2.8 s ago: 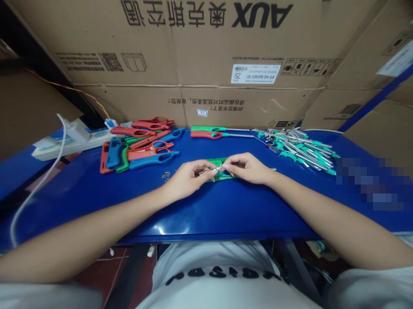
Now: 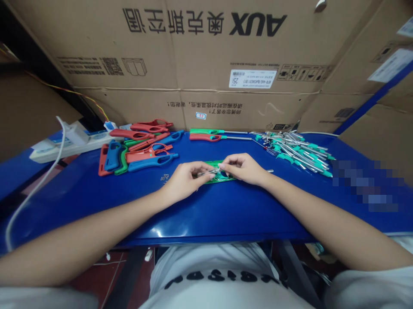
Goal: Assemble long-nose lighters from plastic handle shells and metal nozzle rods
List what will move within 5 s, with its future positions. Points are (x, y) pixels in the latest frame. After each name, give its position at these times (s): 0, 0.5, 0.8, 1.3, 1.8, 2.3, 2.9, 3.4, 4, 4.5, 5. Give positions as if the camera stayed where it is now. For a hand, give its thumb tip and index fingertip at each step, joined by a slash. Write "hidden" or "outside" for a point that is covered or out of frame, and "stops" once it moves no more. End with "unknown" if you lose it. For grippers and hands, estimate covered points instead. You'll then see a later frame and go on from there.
small white lighter fuel tank: (212, 173) (212, 173) (212, 171) (210, 179) (211, 179) (211, 178) (210, 178) (210, 179) (209, 180) (214, 181) (214, 181)
left hand: (217, 176)/(215, 172) (219, 175)/(217, 176) (216, 174)/(216, 170) (211, 181)/(210, 180) (209, 180)/(210, 179) (210, 181)/(210, 180) (209, 180)/(210, 181) (210, 183)/(208, 183) (213, 185)/(217, 178) (210, 186)/(223, 181) (214, 186)/(223, 182)
right hand: (217, 168)/(224, 172) (217, 169)/(222, 172) (219, 163)/(224, 171) (223, 159)/(221, 162) (218, 171)/(217, 164) (219, 169)/(217, 164) (218, 174)/(216, 165) (217, 176)/(215, 167) (234, 178)/(230, 177) (234, 176)/(230, 178) (230, 166)/(225, 166)

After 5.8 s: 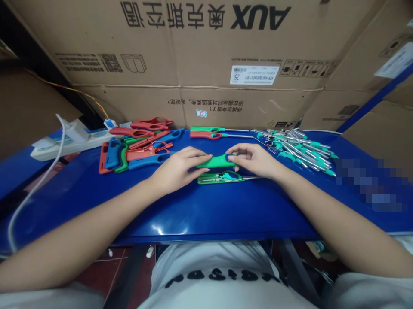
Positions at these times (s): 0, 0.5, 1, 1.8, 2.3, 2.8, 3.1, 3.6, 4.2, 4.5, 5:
green lighter body with metal nozzle: (221, 179) (219, 180) (219, 181) (219, 174) (219, 165) (217, 164) (217, 168) (213, 153) (218, 164) (217, 166) (216, 171)
green handle shell half: (218, 161) (217, 175) (218, 176) (218, 171) (218, 163) (216, 163) (217, 166) (211, 153) (216, 163) (215, 164) (215, 170)
left hand: (208, 170)/(215, 159) (208, 181)/(215, 173) (207, 184)/(214, 176) (213, 177)/(213, 173) (209, 171)/(208, 166) (211, 159)/(205, 170) (213, 175)/(216, 166) (201, 161)/(201, 156) (209, 171)/(211, 166) (210, 170)/(206, 175) (211, 176)/(208, 179)
right hand: (227, 161)/(226, 156) (228, 182)/(224, 173) (230, 184)/(225, 173) (228, 176)/(230, 177) (230, 167)/(231, 165) (229, 165)/(220, 155) (228, 166)/(222, 163) (244, 149)/(244, 146) (230, 165)/(228, 161) (231, 166)/(231, 165) (232, 169)/(233, 171)

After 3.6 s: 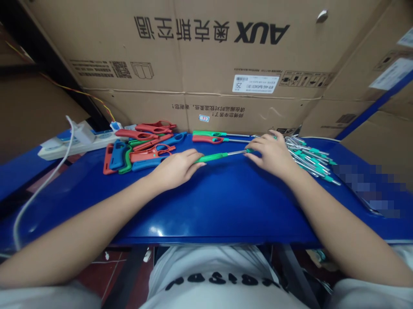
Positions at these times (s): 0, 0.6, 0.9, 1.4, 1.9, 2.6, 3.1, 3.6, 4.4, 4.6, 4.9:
green lighter body with metal nozzle: (215, 157) (219, 167) (218, 170) (218, 174) (219, 177) (225, 179) (230, 182) (232, 189) (230, 177) stops
green handle shell half: (212, 157) (218, 166) (217, 168) (216, 173) (218, 176) (221, 178) (228, 181) (231, 189) (228, 176) stops
small red-handled screwdriver: (269, 153) (269, 153) (269, 153) (269, 153) (269, 153) (272, 150) (272, 149) (199, 162) (233, 143) stops
left hand: (203, 165)/(203, 159) (210, 174)/(212, 169) (212, 173)/(208, 179) (212, 179)/(209, 182) (211, 183)/(210, 182) (209, 182)/(212, 172) (211, 187)/(221, 176) (222, 200)/(233, 187) (219, 187)/(223, 173) (218, 177)/(216, 159) (215, 169)/(213, 171)
right hand: (245, 153)/(245, 151) (231, 169)/(229, 165) (232, 170)/(232, 169) (233, 173)/(233, 175) (233, 176)/(233, 179) (243, 162)/(247, 165) (275, 154)/(278, 154) (203, 161)/(202, 162) (237, 127)/(235, 139) stops

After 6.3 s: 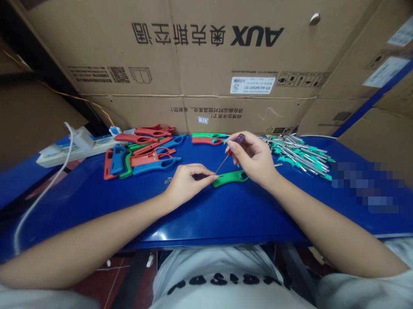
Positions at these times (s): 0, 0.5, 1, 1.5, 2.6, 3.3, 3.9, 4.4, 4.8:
green lighter body with metal nozzle: (230, 178) (230, 177) (225, 179) (224, 180) (227, 186) stops
green handle shell half: (229, 177) (229, 177) (224, 178) (223, 180) (226, 185) stops
small red-handled screwdriver: (230, 152) (225, 156) (222, 159) (222, 160) (222, 166) (222, 166) (222, 167) (224, 168) (224, 169)
left hand: (219, 178)/(217, 180) (223, 185)/(220, 186) (218, 191)/(222, 174) (219, 189)/(220, 180) (221, 195)/(222, 187) stops
right hand: (228, 142)/(227, 144) (224, 156)/(216, 133) (221, 157)/(216, 138) (218, 163)/(212, 144) (221, 160)/(208, 150) (217, 163)/(211, 151) (218, 163)/(209, 152) (216, 166)/(211, 155) (217, 165)/(215, 160)

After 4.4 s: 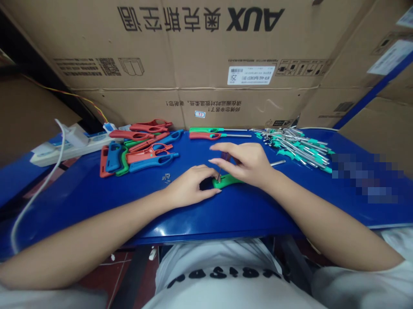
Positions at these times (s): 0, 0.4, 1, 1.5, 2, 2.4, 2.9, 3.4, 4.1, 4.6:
right hand: (212, 161)/(208, 150) (214, 160)/(211, 155) (217, 157)/(203, 143) (219, 155)/(202, 146) (217, 163)/(199, 156) (219, 161)/(201, 155) (212, 165)/(205, 157) (218, 159)/(198, 149) (212, 168)/(208, 167) (218, 157)/(201, 151)

